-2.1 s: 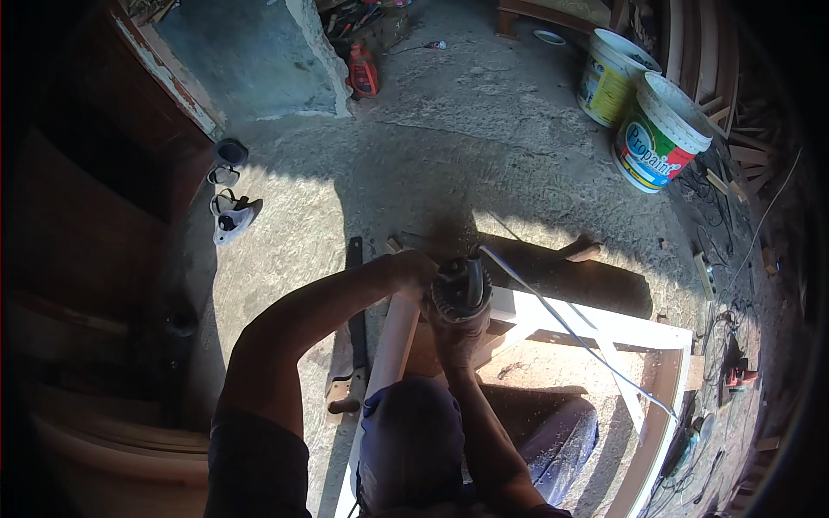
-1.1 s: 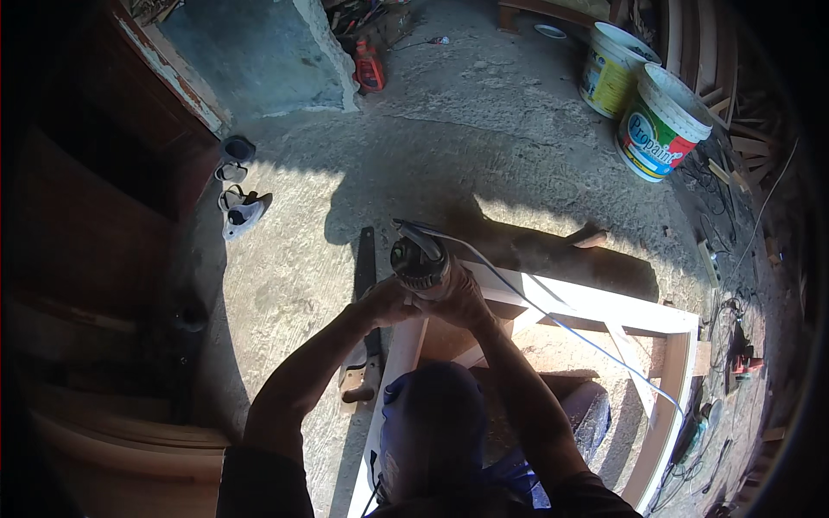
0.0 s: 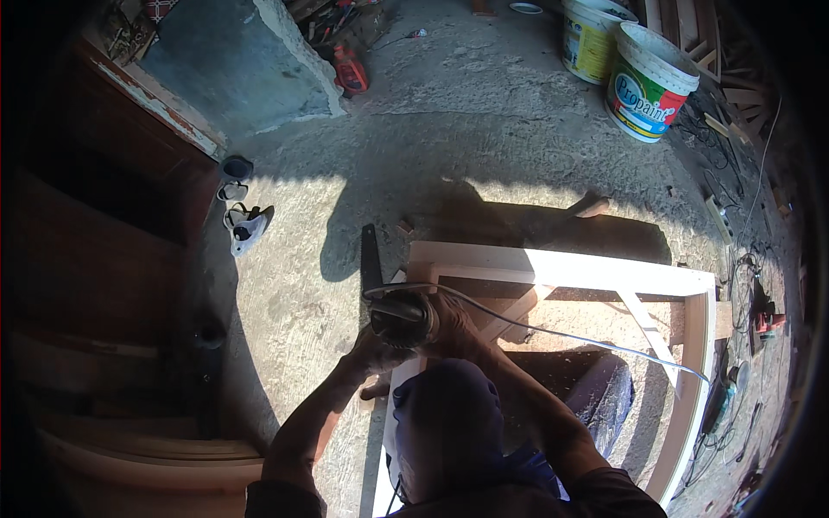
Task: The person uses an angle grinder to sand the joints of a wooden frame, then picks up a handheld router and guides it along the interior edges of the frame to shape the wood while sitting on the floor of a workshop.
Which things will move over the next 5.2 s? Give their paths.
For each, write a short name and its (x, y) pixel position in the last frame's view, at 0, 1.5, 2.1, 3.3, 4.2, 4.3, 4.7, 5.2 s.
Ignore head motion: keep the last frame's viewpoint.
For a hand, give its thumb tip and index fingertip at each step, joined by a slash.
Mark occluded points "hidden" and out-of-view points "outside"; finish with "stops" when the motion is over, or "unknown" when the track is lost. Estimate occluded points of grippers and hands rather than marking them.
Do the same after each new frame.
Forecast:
black and grey corded trim router with orange band: (403, 319) (418, 247) (417, 253) (531, 262) (636, 278) (630, 277) (526, 252) (436, 247)
left hand: (417, 352)/(416, 331) (424, 294)/(437, 257) (427, 233)/(439, 240) (510, 279)/(525, 252) (578, 296)/(608, 266) (574, 295)/(602, 265) (512, 283)/(530, 259) (435, 292)/(450, 254)
right hand: (410, 343)/(416, 291) (413, 275)/(435, 235) (411, 271)/(445, 238) (494, 273)/(530, 247) (590, 286)/(607, 271) (586, 284)/(604, 269) (489, 272)/(520, 252) (417, 280)/(444, 235)

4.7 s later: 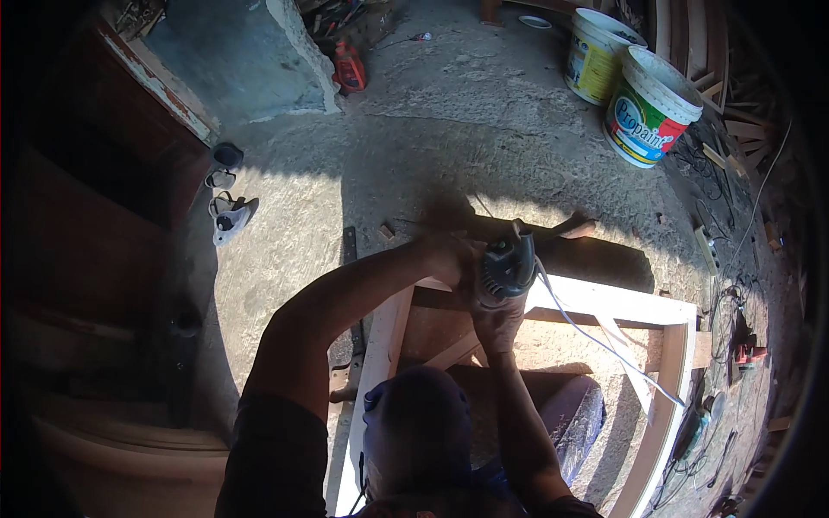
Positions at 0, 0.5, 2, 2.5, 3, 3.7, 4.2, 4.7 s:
black and grey corded trim router with orange band: (504, 271) (414, 258) (401, 323) (377, 392) (341, 482) outside (339, 493) (350, 461)
left hand: (487, 301)/(509, 277) (409, 303)/(427, 265) (391, 378)/(397, 341) (374, 429)/(379, 400) (353, 493)/(354, 472) outside/(342, 505) (355, 506)/(350, 484) (363, 483)/(361, 458)
right hand: (465, 288)/(498, 270) (391, 290)/(422, 247) (374, 365)/(395, 324) (358, 431)/(383, 398) (345, 510)/(356, 489) outside/(345, 509) (347, 515)/(352, 496) (348, 494)/(359, 466)

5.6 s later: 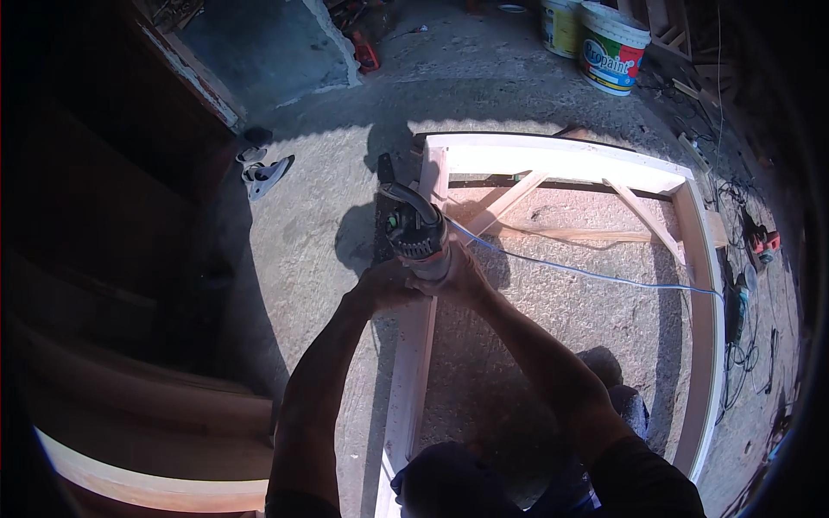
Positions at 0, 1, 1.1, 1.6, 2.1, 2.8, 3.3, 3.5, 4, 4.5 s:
black and grey corded trim router with orange band: (420, 240) (435, 151) (432, 162) (416, 354) (432, 437) (438, 405) (404, 410) (402, 430) (390, 492) outside
left hand: (426, 300)/(427, 274) (439, 215)/(435, 200) (436, 224)/(432, 208) (417, 379)/(414, 354) (408, 452)/(402, 436) (417, 449)/(407, 401) (402, 447)/(403, 420) (402, 464)/(407, 439) (390, 510)/(395, 488) outside
right hand: (412, 283)/(432, 228) (427, 195)/(439, 160) (424, 203)/(438, 168) (406, 371)/(419, 323) (412, 456)/(415, 421) (401, 453)/(410, 421) (387, 469)/(397, 427) (388, 477)/(402, 443) outside/(394, 508) outside

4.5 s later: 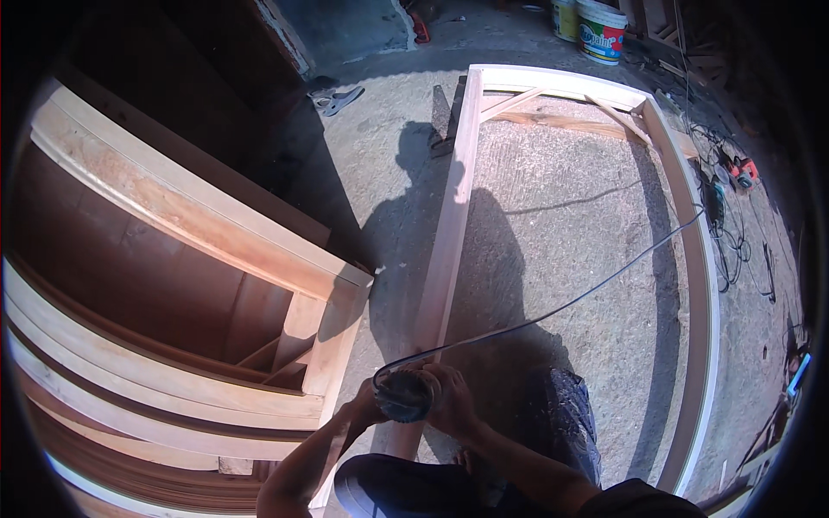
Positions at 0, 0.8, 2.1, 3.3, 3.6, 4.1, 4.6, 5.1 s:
black and grey corded trim router with orange band: (405, 395) (395, 417) (426, 281) (448, 169) (453, 165) (498, 230) (496, 250) (478, 344)
left hand: (409, 404)/(410, 379) (409, 415)/(416, 380) (430, 324)/(431, 297) (447, 226)/(446, 212) (454, 224)/(454, 212) (407, 460)/(391, 439) (408, 486)/(398, 476) (392, 485)/(389, 480)
right hand: (410, 405)/(419, 372) (410, 418)/(411, 391) (421, 305)/(441, 255) (441, 206)/(455, 176) (447, 203)/(460, 174) (477, 285)/(480, 258) (471, 307)/(475, 274) (449, 396)/(459, 357)

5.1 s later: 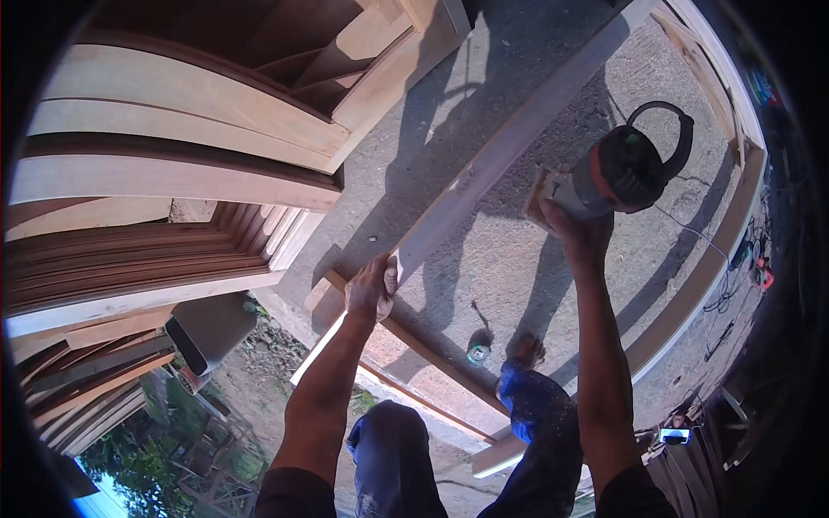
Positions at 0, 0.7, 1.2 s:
black and grey corded trim router with orange band: (606, 177) (546, 158) (516, 123)
left hand: (395, 266)/(389, 257) (394, 263)/(389, 243) (387, 264)/(386, 239)
right hand: (547, 203)/(573, 172) (494, 194)/(534, 162) (476, 168)/(522, 141)

